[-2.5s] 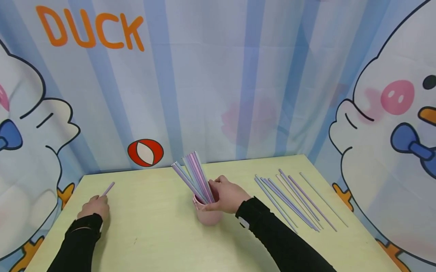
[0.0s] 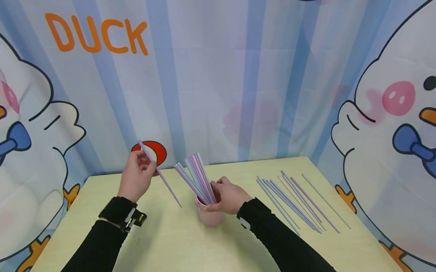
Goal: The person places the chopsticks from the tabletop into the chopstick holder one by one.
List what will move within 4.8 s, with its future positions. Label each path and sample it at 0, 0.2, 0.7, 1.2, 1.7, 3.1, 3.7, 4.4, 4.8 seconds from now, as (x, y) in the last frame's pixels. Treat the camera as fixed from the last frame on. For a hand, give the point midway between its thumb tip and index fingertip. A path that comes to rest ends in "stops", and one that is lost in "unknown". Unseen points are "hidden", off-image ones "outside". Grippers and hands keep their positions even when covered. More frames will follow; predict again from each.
purple straw-like chopstick: (160, 174) (164, 168) (174, 166) (183, 173) (188, 182) hidden hidden hidden hidden
blue straw-like chopstick: (276, 206) (276, 206) (276, 206) (276, 206) (276, 206) (276, 206) (276, 206) (259, 192) (255, 196)
left hand: (157, 157) (160, 153) (170, 153) (179, 161) (185, 173) (217, 190) stops
right hand: (208, 192) (208, 192) (208, 192) (208, 192) (207, 192) (220, 190) (261, 189) (261, 194) (257, 195)

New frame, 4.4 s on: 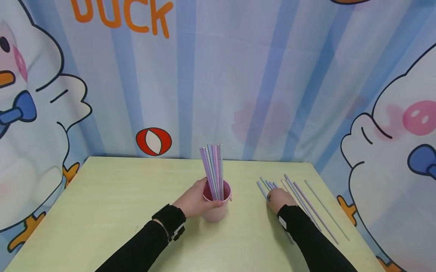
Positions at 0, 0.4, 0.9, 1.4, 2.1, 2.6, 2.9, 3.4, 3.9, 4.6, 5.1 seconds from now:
blue straw-like chopstick: (264, 193) (260, 197) (263, 190) (248, 161) (230, 155) (227, 165) (225, 170) stops
pale green straw-like chopstick: (266, 186) (266, 186) (266, 186) (266, 186) (266, 186) (266, 186) (266, 186) (266, 186) (266, 186) (265, 191) (265, 195)
right hand: (264, 196) (260, 196) (254, 175) (245, 147) (230, 144) (226, 157) (225, 163) (238, 166) (267, 183) unknown

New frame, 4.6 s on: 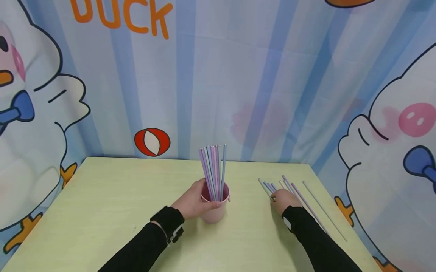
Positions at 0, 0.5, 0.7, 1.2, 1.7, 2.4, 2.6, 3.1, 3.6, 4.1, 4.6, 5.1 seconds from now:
pale green straw-like chopstick: (265, 194) (264, 195) (263, 195) (264, 194) (255, 174) (240, 152) (236, 151) (227, 163) (226, 170) (225, 172) stops

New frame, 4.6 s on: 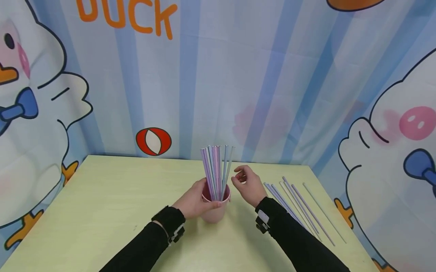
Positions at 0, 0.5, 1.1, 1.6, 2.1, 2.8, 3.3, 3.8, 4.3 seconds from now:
blue straw-like chopstick: (286, 209) (281, 203) (275, 197) (273, 197) (266, 202) (270, 194) (257, 166) (242, 159) (234, 163)
right hand: (233, 172) (258, 182) (272, 196) (270, 195) (263, 198) (259, 178) (253, 152) (244, 139) (235, 147)

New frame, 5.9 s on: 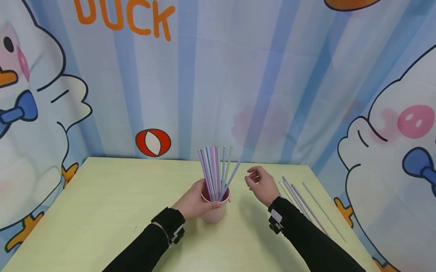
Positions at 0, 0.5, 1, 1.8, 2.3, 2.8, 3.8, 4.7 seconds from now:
purple straw-like chopstick: (271, 193) (271, 193) (274, 195) (271, 201) (267, 201) (268, 194) (242, 157) (237, 168)
right hand: (244, 172) (269, 185) (273, 197) (269, 198) (264, 196) (261, 173) (246, 140) (240, 157)

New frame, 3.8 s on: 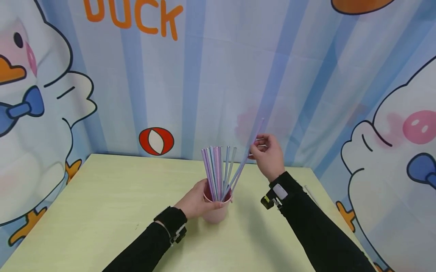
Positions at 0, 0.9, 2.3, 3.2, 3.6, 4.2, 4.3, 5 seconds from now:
purple straw-like chopstick: (247, 157) (241, 168) (237, 176) stops
blue straw-like chopstick: hidden hidden hidden (284, 200) (283, 200) (279, 202) (279, 202) (274, 196)
right hand: (250, 141) (243, 158) (248, 178) (278, 196) (277, 199) (274, 198) (274, 197) (267, 175)

